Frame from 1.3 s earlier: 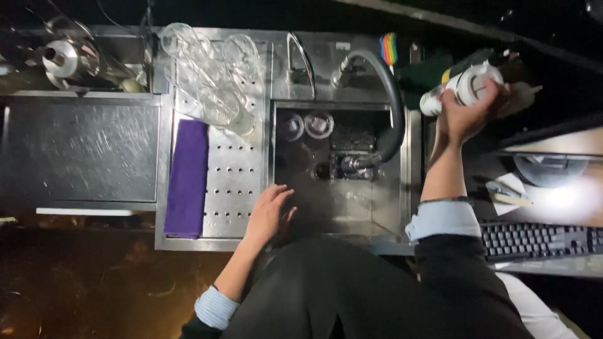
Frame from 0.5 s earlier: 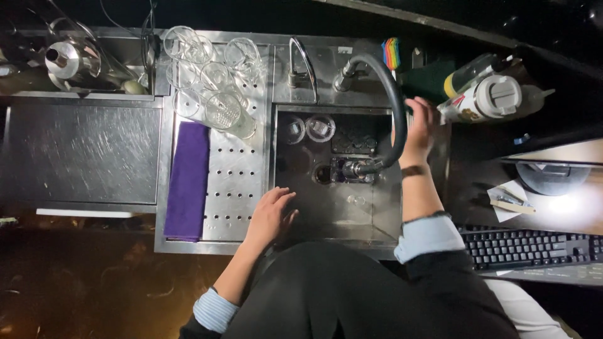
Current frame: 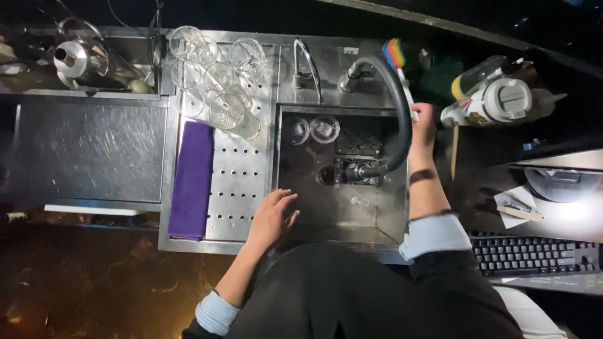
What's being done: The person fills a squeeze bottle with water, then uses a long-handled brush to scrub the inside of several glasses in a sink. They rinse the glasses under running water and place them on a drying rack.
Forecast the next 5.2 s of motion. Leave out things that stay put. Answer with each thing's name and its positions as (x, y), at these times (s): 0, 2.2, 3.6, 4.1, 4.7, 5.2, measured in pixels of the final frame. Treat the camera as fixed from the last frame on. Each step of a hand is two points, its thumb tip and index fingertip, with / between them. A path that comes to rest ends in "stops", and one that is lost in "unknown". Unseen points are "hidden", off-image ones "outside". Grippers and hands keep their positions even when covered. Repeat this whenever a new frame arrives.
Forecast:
rainbow sponge brush with white handle: (398, 64) (274, 170) (225, 185) (232, 180) (223, 175) (215, 176)
translucent squeeze bottle: (537, 105) hidden (261, 203) (271, 201) (260, 194) (257, 195)
squeeze bottle nozzle cap: (550, 101) hidden (300, 192) (310, 199) (292, 189) (293, 189)
left hand: (297, 213)/(295, 197) (294, 192)/(294, 173) (233, 192)/(246, 191) (242, 190)/(250, 188) (229, 184)/(244, 190) (227, 184)/(235, 183)

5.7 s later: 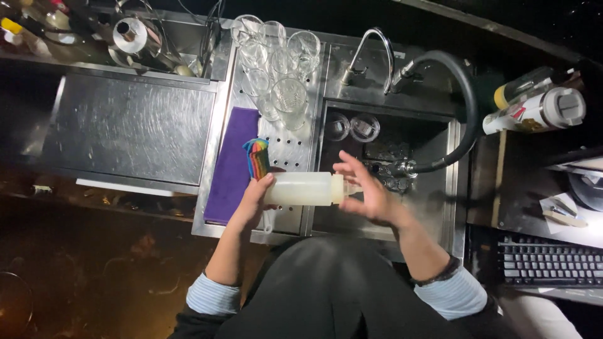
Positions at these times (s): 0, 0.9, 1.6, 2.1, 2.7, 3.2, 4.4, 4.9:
rainbow sponge brush with white handle: (258, 164) (250, 165) (225, 162) (243, 158) (258, 153) (264, 159) (253, 158) (256, 154)
translucent squeeze bottle: (301, 188) (283, 194) (266, 183) (284, 173) (301, 179) (307, 180) (298, 174) (302, 170)
squeeze bottle nozzle cap: (340, 188) (320, 193) (331, 173) hidden hidden hidden hidden hidden
black flexible faucet hose with spray head: (471, 118) (471, 118) (471, 118) (471, 118) (471, 124) (463, 121) (448, 121) (448, 121)
left hand: (275, 172)/(277, 174) (255, 172)/(262, 180) (236, 168)/(241, 176) (248, 165)/(266, 169) (267, 160)/(280, 163) (273, 163)/(284, 169) (265, 162)/(270, 169) (268, 159)/(271, 166)
right hand: (337, 205)/(339, 157) (330, 214)/(306, 200) (324, 185)/(318, 163) (306, 183)/(313, 167) (388, 173)/(408, 160) (380, 189)/(391, 172) (422, 88)/(434, 93) (425, 95)/(431, 89)

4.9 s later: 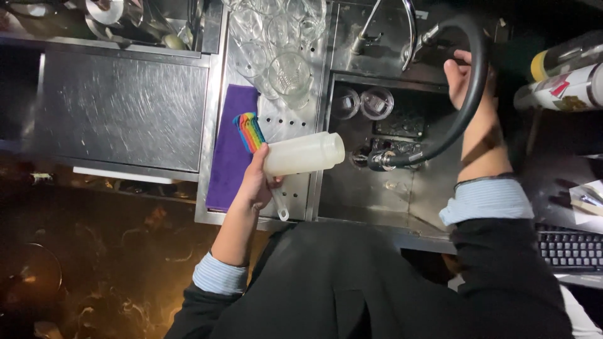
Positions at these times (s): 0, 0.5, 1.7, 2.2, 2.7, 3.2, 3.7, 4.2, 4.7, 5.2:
rainbow sponge brush with white handle: (253, 137) (255, 135) (302, 132) (302, 134) (305, 136) (315, 135) (315, 136) (268, 137) (273, 142) (271, 148)
translucent squeeze bottle: (303, 153) (307, 152) (354, 151) (351, 156) (354, 159) (358, 161) (358, 162) (316, 146) (338, 144) (333, 153)
black flexible faucet hose with spray head: (474, 94) (479, 95) (554, 81) (536, 90) stops
left hand: (265, 143)/(271, 149) (270, 141)/(280, 136) (315, 137)/(324, 146) (314, 140)/(324, 152) (317, 142)/(327, 155) (322, 145)/(336, 159) (322, 145)/(336, 159) (279, 146)/(300, 158) (286, 152)/(300, 148) (293, 167)/(279, 158)
right hand: (447, 63)/(455, 55) (434, 152)/(401, 164) (526, 131)/(458, 143) (471, 47)/(467, 44) (448, 51)/(459, 40) (443, 50)/(463, 43) (447, 47)/(456, 37) (378, 147)/(374, 137) (322, 175)/(334, 146) (316, 179)/(338, 146)

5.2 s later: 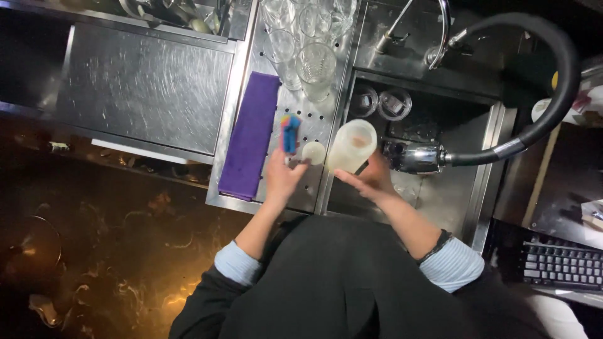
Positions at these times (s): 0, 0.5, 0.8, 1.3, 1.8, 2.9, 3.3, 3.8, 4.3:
rainbow sponge brush with white handle: (290, 138) (298, 127) (307, 124) (299, 117) (311, 116) (296, 111) (274, 110) (259, 109) (272, 109)
translucent squeeze bottle: (351, 149) (361, 163) (344, 166) (346, 160) (346, 175) (349, 157) (343, 168) (347, 158) (344, 174)
squeeze bottle nozzle cap: (314, 153) (314, 153) (314, 151) (315, 148) (322, 148) (325, 140) (319, 140) (310, 134) (318, 142)
left hand: (310, 160)/(297, 149) (306, 144)/(304, 147) (322, 146)/(317, 143) (315, 139)/(313, 145) (322, 143)/(325, 146) (341, 159)/(318, 126) (337, 153)/(314, 123) (326, 146)/(298, 122) (329, 153)/(314, 119)
right hand: (333, 173)/(356, 143) (351, 185)/(373, 155) (346, 192)/(357, 151) (347, 176)/(366, 149) (347, 198)/(348, 165) (342, 187)/(361, 144) (355, 195)/(354, 150) (356, 198)/(363, 149) (363, 202)/(344, 177)

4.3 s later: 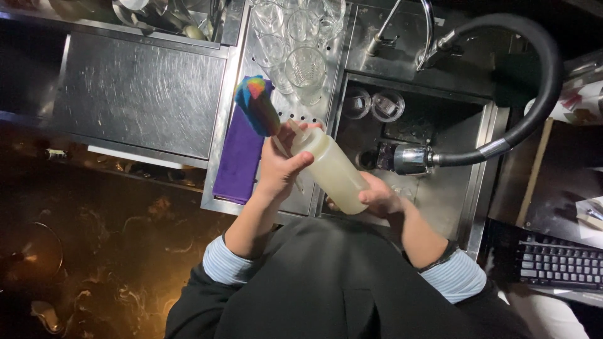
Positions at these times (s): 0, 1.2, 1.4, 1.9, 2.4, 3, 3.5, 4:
rainbow sponge brush with white handle: (261, 112) (273, 110) (268, 109) (270, 111) (276, 142) (254, 159) (242, 109) (235, 105)
translucent squeeze bottle: (335, 175) (333, 170) (329, 182) (331, 193) (339, 172) (365, 184) (350, 164) (343, 164)
squeeze bottle nozzle cap: (308, 144) (305, 140) (305, 142) (307, 151) (318, 159) (389, 179) (370, 152) (384, 172)
left hand: (318, 154)/(304, 121) (300, 129)/(312, 122) (299, 133)/(312, 127) (297, 133)/(309, 125) (302, 162)/(297, 145) (270, 187)/(255, 175) (231, 138)/(234, 123) (203, 117)/(208, 111)
right hand: (355, 203)/(337, 178) (327, 212)/(346, 211) (325, 226)/(343, 221) (327, 227)/(346, 223) (336, 194)/(356, 161) (331, 205)/(359, 173) (333, 173)/(348, 172) (307, 161)/(340, 151)

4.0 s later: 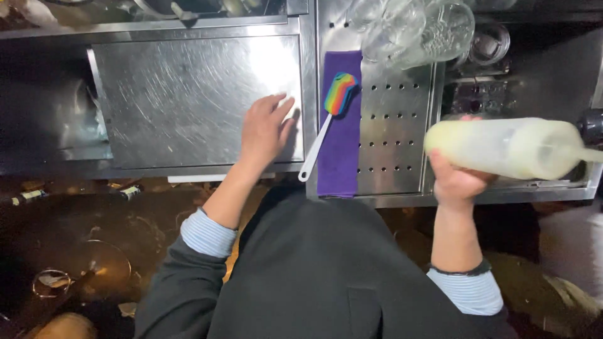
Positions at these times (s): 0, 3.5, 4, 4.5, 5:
translucent squeeze bottle: (492, 147) (476, 124) (479, 137) (472, 166) (475, 201)
squeeze bottle nozzle cap: (558, 151) (506, 126) (514, 144) (528, 171) (542, 211)
right hand: (431, 147)/(488, 134) (439, 120)/(486, 106) (448, 132)/(497, 126) (428, 165)/(469, 147) (413, 196)/(465, 189)

